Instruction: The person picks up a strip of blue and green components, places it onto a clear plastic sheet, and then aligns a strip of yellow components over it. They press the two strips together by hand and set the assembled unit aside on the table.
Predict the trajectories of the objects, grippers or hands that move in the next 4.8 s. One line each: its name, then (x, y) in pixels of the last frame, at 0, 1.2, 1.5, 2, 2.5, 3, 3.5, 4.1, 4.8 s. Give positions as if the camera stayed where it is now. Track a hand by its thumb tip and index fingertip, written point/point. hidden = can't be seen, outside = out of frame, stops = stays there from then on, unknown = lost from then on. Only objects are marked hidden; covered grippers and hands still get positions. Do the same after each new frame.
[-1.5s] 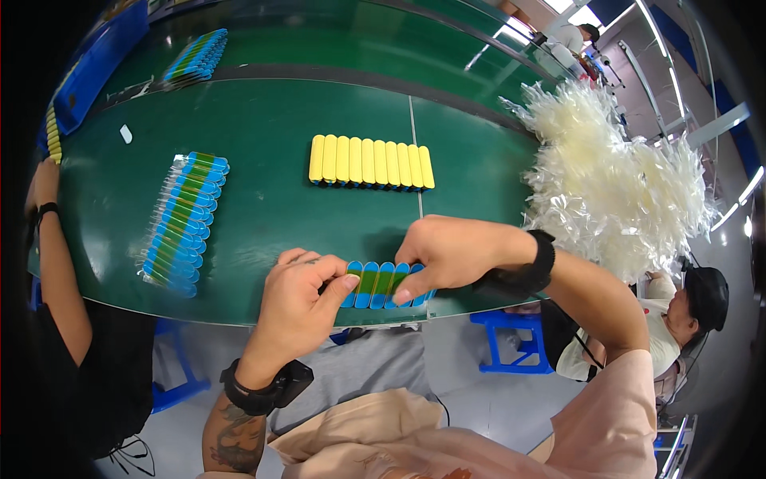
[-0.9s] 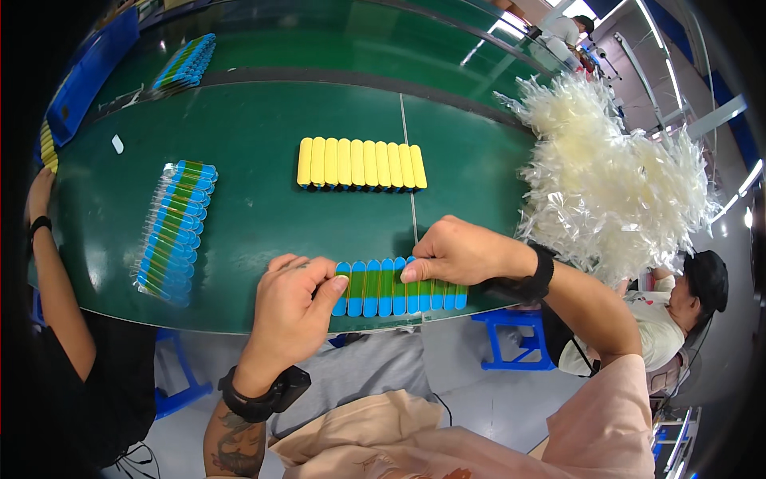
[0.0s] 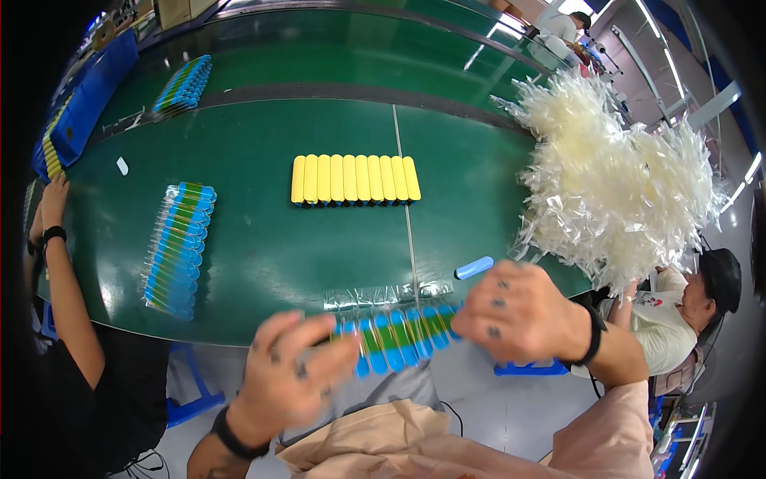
blue and yellow component strip with green tape: (393, 338) (354, 173) (354, 173) (354, 173) (354, 173) (354, 173) (354, 173) (354, 173) (360, 180)
clear plastic film strip: (385, 295) (337, 326) (351, 301) hidden (672, 156) (633, 176) hidden hidden hidden
left hand: (334, 364)/(350, 356) (299, 283)/(305, 267) (304, 288)/(306, 279) (293, 294)/(294, 279) (310, 295)/(309, 279) (315, 301)/(312, 286) (322, 308)/(315, 292) (316, 303)/(312, 288) (328, 303)/(322, 287)
right hand: (478, 330)/(468, 326) (357, 346)/(342, 301) (365, 300)/(370, 289) unknown

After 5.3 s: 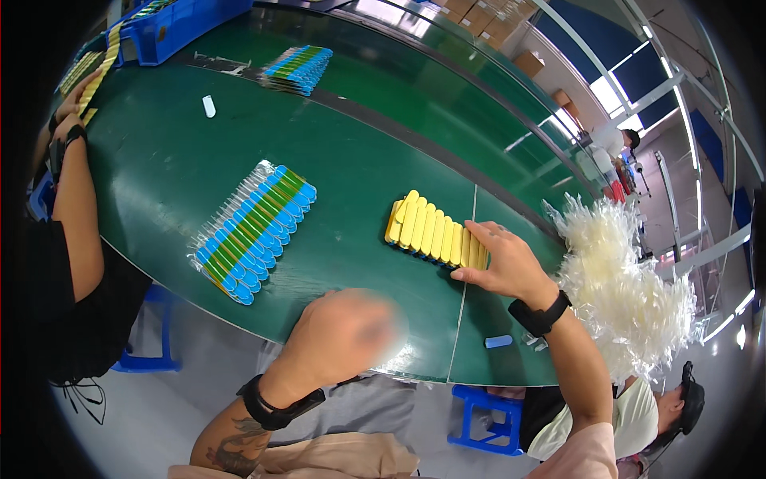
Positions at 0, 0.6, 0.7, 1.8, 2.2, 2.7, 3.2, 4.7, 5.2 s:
blue and yellow component strip with green tape: (443, 235) (448, 266) (451, 267) (434, 236) stops
blue and yellow component strip with green tape: (256, 230) (256, 230) (256, 230) (256, 230) (256, 230) (256, 230) (250, 224) (444, 375) (444, 371)
clear plastic film strip: (231, 207) (231, 207) (231, 207) (231, 207) (231, 207) (231, 207) (226, 208) (437, 345) (441, 347)
left hand: (392, 331)/(389, 318) (383, 326)/(388, 289) (386, 328)/(386, 276) (421, 213)/(403, 183) (404, 273)/(430, 203) (345, 385)/(345, 378) (254, 335)/(233, 290) (408, 362)/(408, 354) (384, 357)/(388, 340)
right hand: (459, 276)/(471, 224) (476, 292)/(477, 239) (477, 294)/(475, 245) (452, 273)/(468, 228) (457, 276)/(468, 226) (288, 290)/(276, 260) (244, 281)/(223, 251) (480, 382)/(472, 363) (490, 348)/(498, 335)

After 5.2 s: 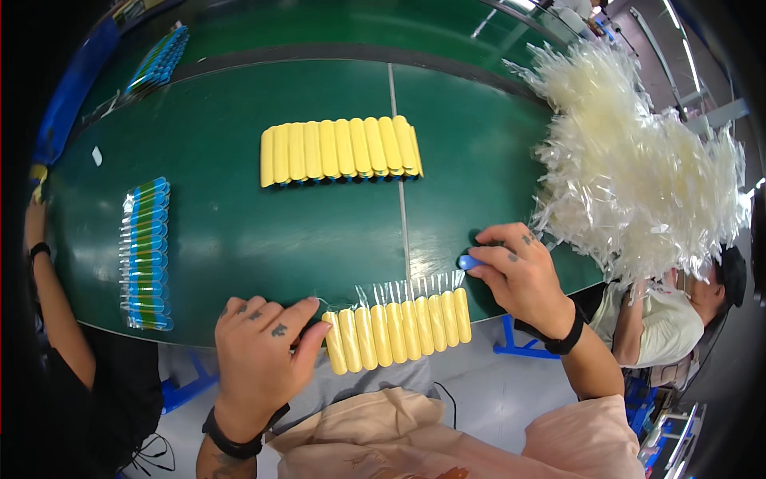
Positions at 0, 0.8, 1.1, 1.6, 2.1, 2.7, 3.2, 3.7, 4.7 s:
blue and yellow component strip with green tape: (397, 331) (393, 334) (393, 334) (368, 291) (367, 291) (381, 292) (407, 285) (415, 282) (424, 342)
small blue scraper: (473, 260) (476, 274) (477, 279) hidden hidden hidden hidden hidden (496, 282)
clear plastic film strip: (395, 291) (379, 325) (372, 339) stops
left hand: (322, 327)/(314, 307) (283, 280)/(282, 258) (333, 333)/(328, 288) (358, 290)/(346, 288) (359, 287)/(350, 291) (371, 289)/(357, 296) (374, 286)/(356, 292) (368, 279)/(360, 273) (358, 366)/(369, 348)
right hand: (475, 268)/(479, 250) (394, 303)/(394, 298) (483, 287)/(491, 279) (379, 315)/(379, 283) (377, 309)/(379, 295) (403, 316)/(412, 287) (442, 291)/(455, 268) (445, 272)/(469, 263) (487, 347)/(478, 345)

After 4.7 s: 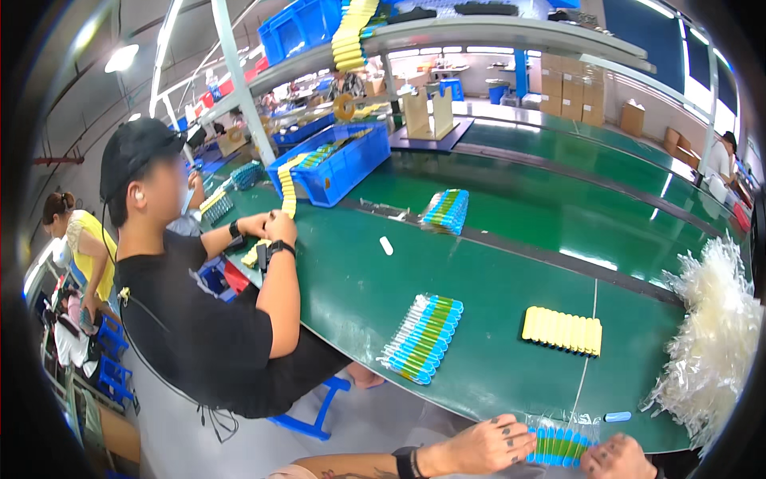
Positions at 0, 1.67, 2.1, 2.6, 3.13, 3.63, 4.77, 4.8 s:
blue and yellow component strip with green tape: (558, 447) (554, 329) stops
clear plastic film strip: (563, 423) (563, 423) (517, 426) (509, 419) hidden hidden hidden hidden
left hand: (512, 451)/(527, 439) (525, 379)/(542, 339) (515, 383)/(519, 383) (513, 378)/(518, 378) (495, 380)/(499, 379) (507, 386)/(511, 381) (456, 461)/(460, 452) (441, 455)/(442, 446)
right hand: (591, 462)/(587, 456) (543, 421)/(552, 371) (521, 420)/(525, 408) (518, 411)/(528, 407) unknown

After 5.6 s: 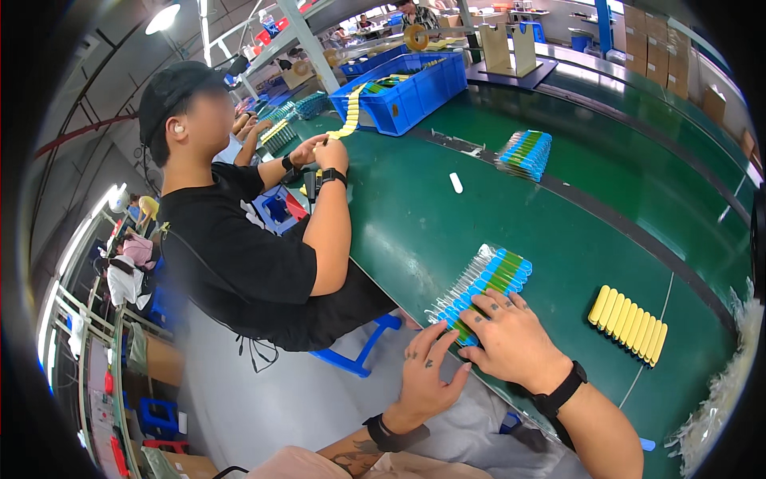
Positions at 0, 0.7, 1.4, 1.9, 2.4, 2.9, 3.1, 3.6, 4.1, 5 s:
blue and yellow component strip with green tape: (482, 295) (483, 293) (482, 292) (582, 195) (513, 269) (498, 328) (498, 337) (432, 393) (554, 468) (573, 444)
left hand: (464, 366)/(458, 336) (466, 363)/(447, 332) (488, 358)/(478, 325) (490, 356)/(479, 318) (519, 333)/(489, 294) (471, 338)/(466, 324) (453, 350)/(454, 336) (370, 359)/(395, 363) (494, 472)/(505, 467) (524, 427)/(549, 422)
right hand: (466, 350)/(467, 317) (467, 335)/(470, 314) (482, 302)/(494, 310) (613, 209)/(600, 207) (528, 291)/(521, 265) (567, 316)/(560, 302) (553, 307)/(550, 298) (486, 388)/(488, 363) outside (605, 477)/(606, 461)

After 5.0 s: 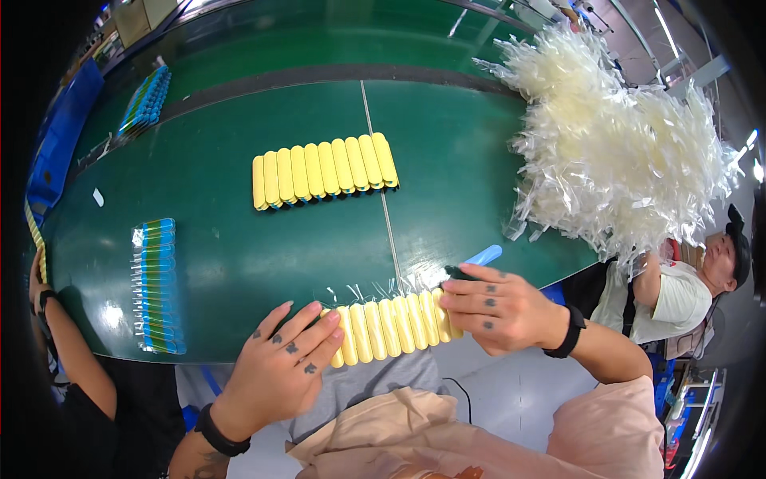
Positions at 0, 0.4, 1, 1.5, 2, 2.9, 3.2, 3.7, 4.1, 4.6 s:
blue and yellow component strip with green tape: (390, 327) (388, 327) (378, 328) (378, 328) (378, 328) (378, 328) (378, 328) (384, 296) (352, 297) (360, 295)
small blue scraper: (482, 256) (472, 263) (337, 296) hidden hidden hidden (477, 275) hidden hidden hidden
left hand: (318, 361)/(335, 335) (301, 351)/(309, 330) (267, 306)/(267, 291) (304, 299)/(302, 284) (285, 302)/(281, 289) (260, 308)/(265, 296) (298, 332)/(295, 314) (351, 292)/(349, 289) (341, 279)/(335, 287) (341, 281)/(337, 289)
right hand: (474, 318)/(451, 311) (477, 269)/(482, 258) (361, 294)/(354, 284) (349, 301)/(354, 288) (453, 286)/(465, 279) (337, 304)/(322, 300) (479, 280)/(483, 269) (438, 276)/(436, 243) (359, 302)/(361, 285) (368, 299)/(377, 279)

